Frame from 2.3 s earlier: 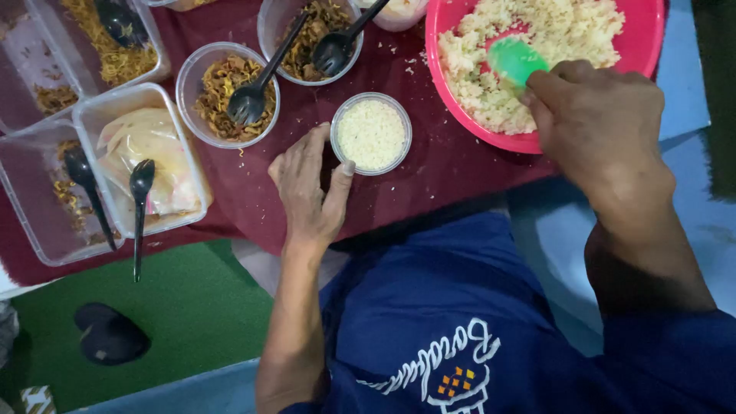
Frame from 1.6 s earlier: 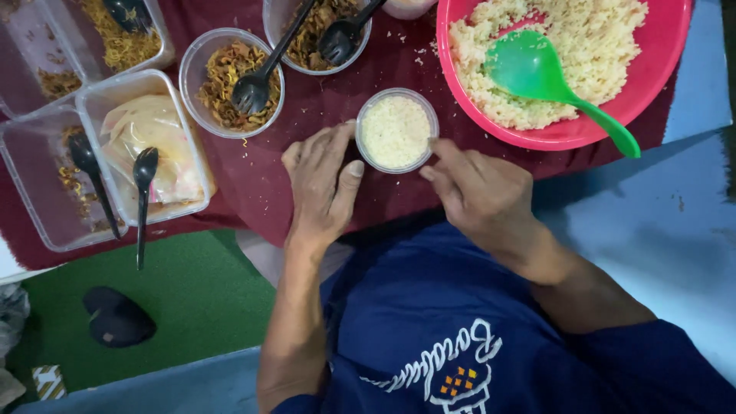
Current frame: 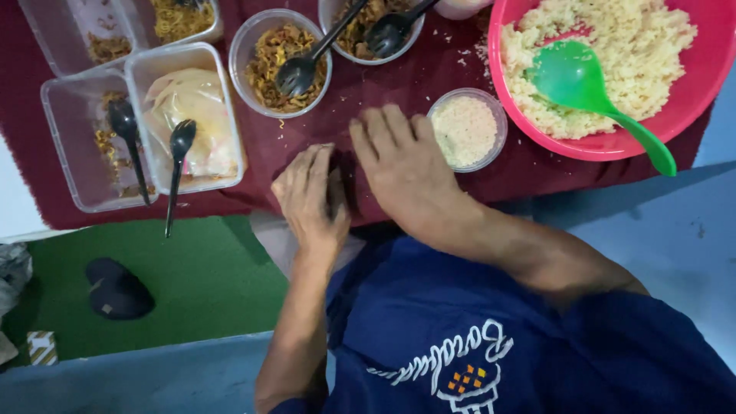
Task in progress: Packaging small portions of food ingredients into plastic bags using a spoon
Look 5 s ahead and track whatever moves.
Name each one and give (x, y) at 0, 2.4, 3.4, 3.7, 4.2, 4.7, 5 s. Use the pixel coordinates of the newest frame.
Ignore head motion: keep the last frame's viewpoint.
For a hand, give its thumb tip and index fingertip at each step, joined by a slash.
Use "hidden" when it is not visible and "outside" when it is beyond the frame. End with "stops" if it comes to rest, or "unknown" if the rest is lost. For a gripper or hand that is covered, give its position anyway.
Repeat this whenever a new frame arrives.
small clear plastic bag: hidden outside (326, 152) (351, 175) (346, 173) (346, 163) (348, 170)
left hand: (336, 172)/(330, 145) (336, 167)/(346, 160) (332, 164)/(332, 160) (354, 179)/(357, 175) (329, 176)/(337, 156) (340, 161)/(347, 161) (358, 190)/(345, 146)
right hand: (363, 157)/(352, 137) outside (379, 190)/(373, 156) (363, 183)/(363, 135) (353, 171)/(356, 170) (351, 172)/(352, 169) (356, 173)/(363, 173)

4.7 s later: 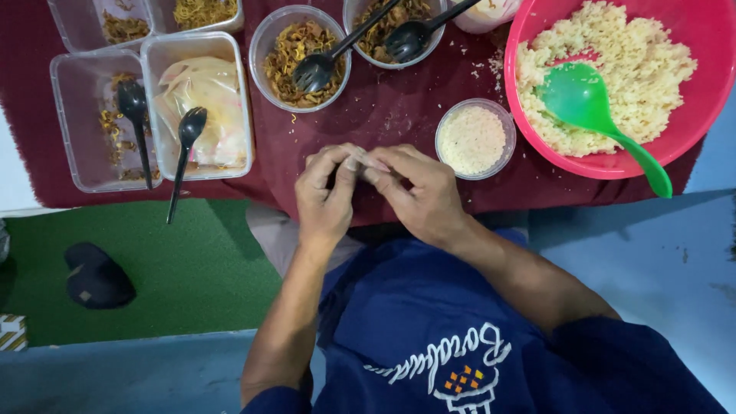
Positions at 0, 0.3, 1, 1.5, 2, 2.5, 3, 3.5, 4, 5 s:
small clear plastic bag: (362, 160) (364, 167) (369, 161) (366, 159) (366, 162) (368, 162) (378, 143) (376, 147) (377, 144) (375, 164)
left hand: (356, 157)/(362, 157) (375, 187)/(363, 142) (410, 183)/(370, 133) (395, 164)/(374, 148) (396, 167)/(370, 156) (393, 160)/(377, 139) (408, 159)/(381, 135) (408, 166)/(385, 137) (403, 178)/(380, 127) (407, 173)/(392, 139)
right hand: (367, 168)/(368, 166) (372, 170)/(378, 171) (379, 168)/(382, 173) (386, 171)/(382, 147) (383, 170)/(379, 144) (368, 168)/(371, 162) (393, 162)/(388, 139) (394, 173)/(391, 155) (381, 172)/(390, 164) (389, 171)/(388, 180)

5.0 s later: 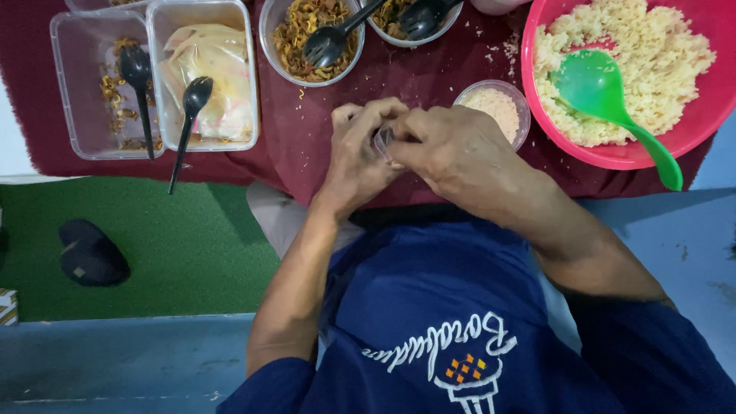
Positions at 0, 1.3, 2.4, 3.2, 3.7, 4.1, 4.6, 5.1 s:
small clear plastic bag: (385, 141) (381, 143) (391, 136) (381, 142) (365, 136) stops
left hand: (416, 153)/(404, 116) (420, 142)/(394, 143) (417, 153)/(401, 128) (409, 144)/(394, 134) (392, 131)/(377, 130) (390, 124)/(372, 121) (395, 132)/(381, 118) (387, 129)/(374, 131)
right hand: (400, 148)/(398, 158) (444, 207)/(445, 205) (391, 150)/(399, 147) (395, 150)/(392, 121) (373, 145)/(379, 124) (342, 163)/(359, 142) (355, 162)/(356, 147) (374, 120)/(370, 106)

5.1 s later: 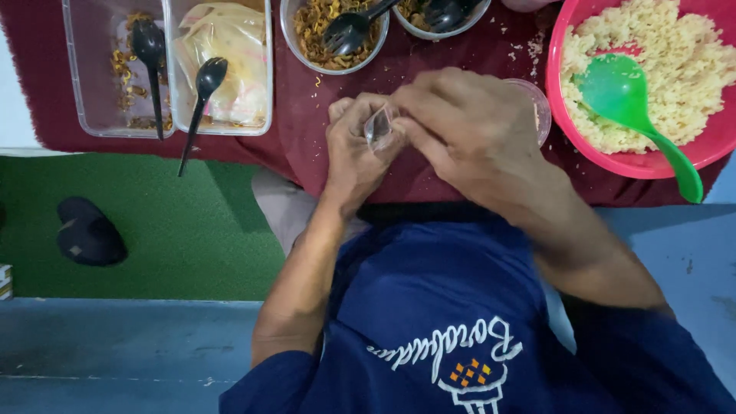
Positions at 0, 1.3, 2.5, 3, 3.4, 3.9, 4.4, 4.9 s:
small clear plastic bag: (379, 128) (366, 128) stops
black plastic spork: (370, 15) (370, 15) (370, 15) (370, 15) (369, 22) (367, 32) (343, 38) (341, 29)
left hand: (405, 124)/(391, 126) (391, 122)/(389, 128) (393, 121)/(379, 114) stops
right hand: (396, 114)/(393, 100) (363, 157)/(379, 138) (384, 136)/(378, 106) outside unknown

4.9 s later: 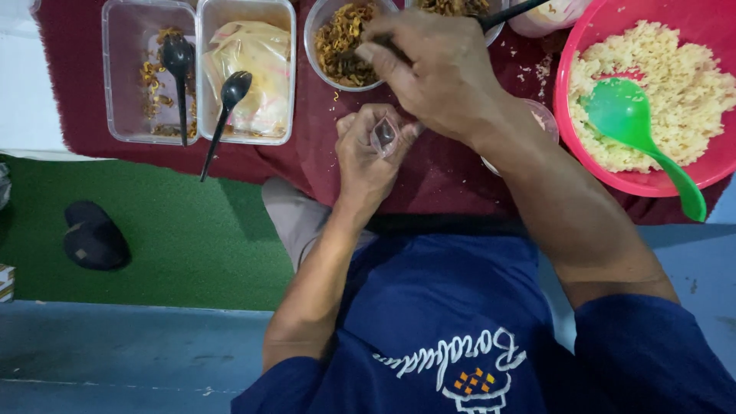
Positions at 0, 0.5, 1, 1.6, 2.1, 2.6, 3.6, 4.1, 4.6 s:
black plastic spork: (366, 48) (376, 24) (385, 23) (384, 26) (381, 30) (404, 16) (443, 91) (441, 98) (435, 104)
left hand: (417, 126)/(397, 129) (419, 127)/(398, 131) (420, 128)/(398, 131) (420, 127)/(399, 131) (420, 126)/(400, 133) (419, 126)/(398, 132) (407, 128)/(390, 128) (404, 133)/(388, 124) (408, 126)/(389, 117)
right hand: (363, 46)/(365, 34) (371, 23)/(380, 17) (382, 14)/(395, 14) (382, 15)/(395, 20) (394, 4)/(397, 23) outside/(432, 0) (485, 46)/(485, 79) (475, 61)/(475, 90) (454, 69)/(458, 114)

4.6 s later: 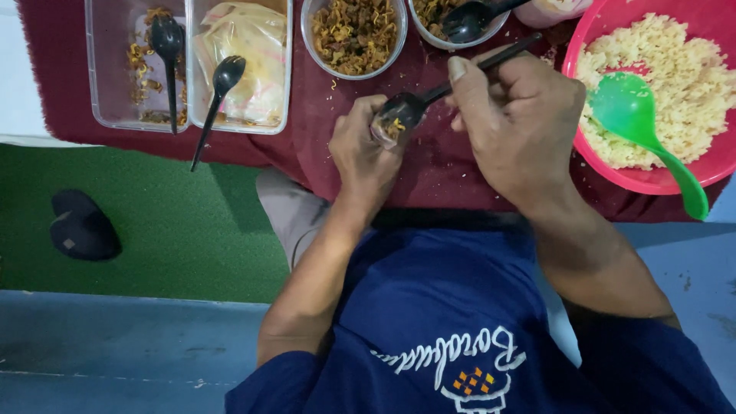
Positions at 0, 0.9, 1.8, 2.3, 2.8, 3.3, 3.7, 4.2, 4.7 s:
black plastic spork: (437, 93) (423, 107) (413, 150) (413, 141) (409, 149) (416, 141) (422, 141) (427, 149) (430, 141)
left hand: (407, 116)/(388, 106) (429, 127)/(394, 105) (414, 125)/(391, 112) (408, 129)/(392, 107) (412, 125)/(391, 121) (414, 125)/(394, 130) (423, 128)/(389, 107) (427, 126)/(386, 108) (423, 126)/(392, 127)
right hand: (458, 57)/(460, 105) (429, 81)/(460, 112) (410, 160)/(414, 145) (409, 148)/(420, 136) (408, 160)/(410, 140) (417, 147)/(424, 134) (429, 145)/(437, 133) (431, 154)/(437, 145) (440, 142)/(445, 136)

